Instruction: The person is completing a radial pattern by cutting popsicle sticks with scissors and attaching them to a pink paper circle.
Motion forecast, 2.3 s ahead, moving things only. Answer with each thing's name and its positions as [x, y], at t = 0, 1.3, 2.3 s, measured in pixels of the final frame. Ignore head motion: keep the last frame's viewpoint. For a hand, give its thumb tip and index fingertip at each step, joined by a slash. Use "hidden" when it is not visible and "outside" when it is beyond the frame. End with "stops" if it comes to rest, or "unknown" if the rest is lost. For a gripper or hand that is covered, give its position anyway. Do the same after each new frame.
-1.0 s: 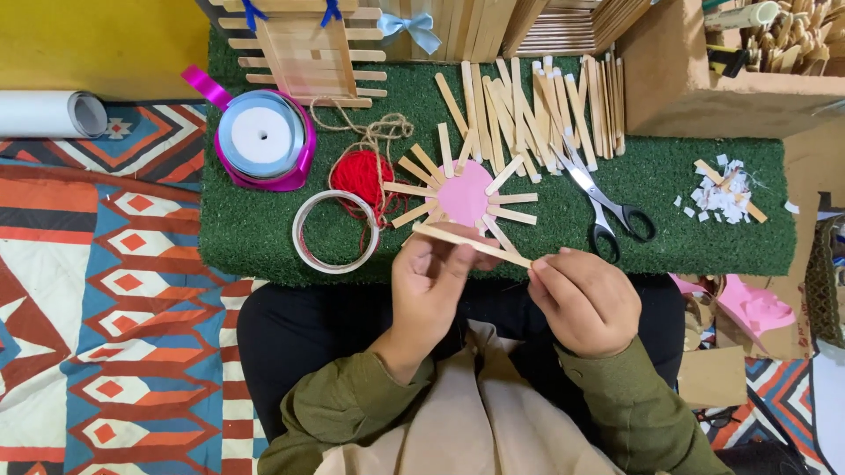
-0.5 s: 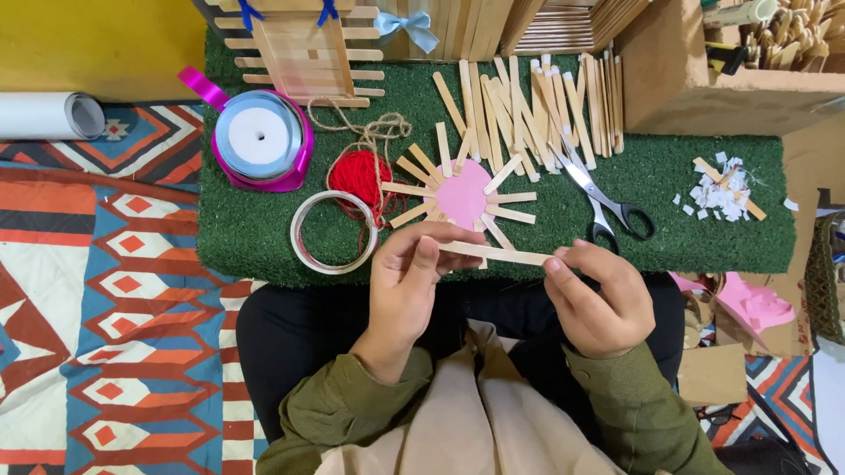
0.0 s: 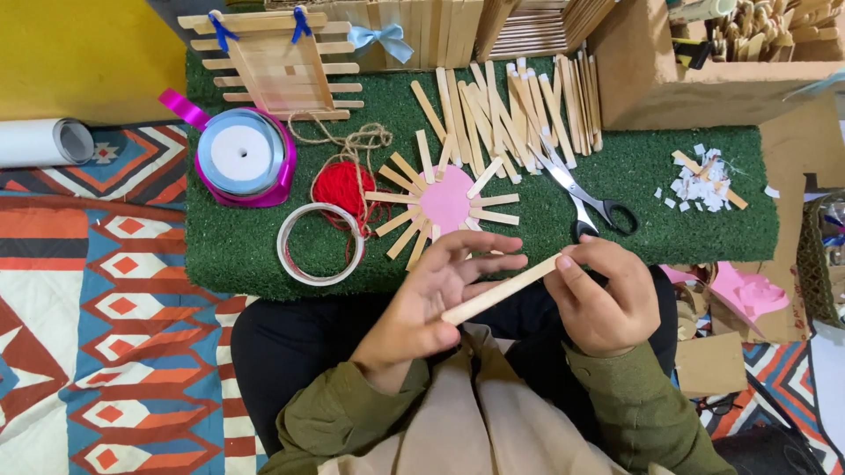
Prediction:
wooden popsicle stick: [503, 289] [446, 234] [481, 244]
black-handled scissors: [581, 195] [607, 219] [493, 272]
left hand: [454, 343]/[496, 244] [437, 241]/[442, 230] [462, 257]/[465, 260]
right hand: [567, 247]/[554, 259] [611, 276]/[606, 222] [480, 335]/[494, 275]

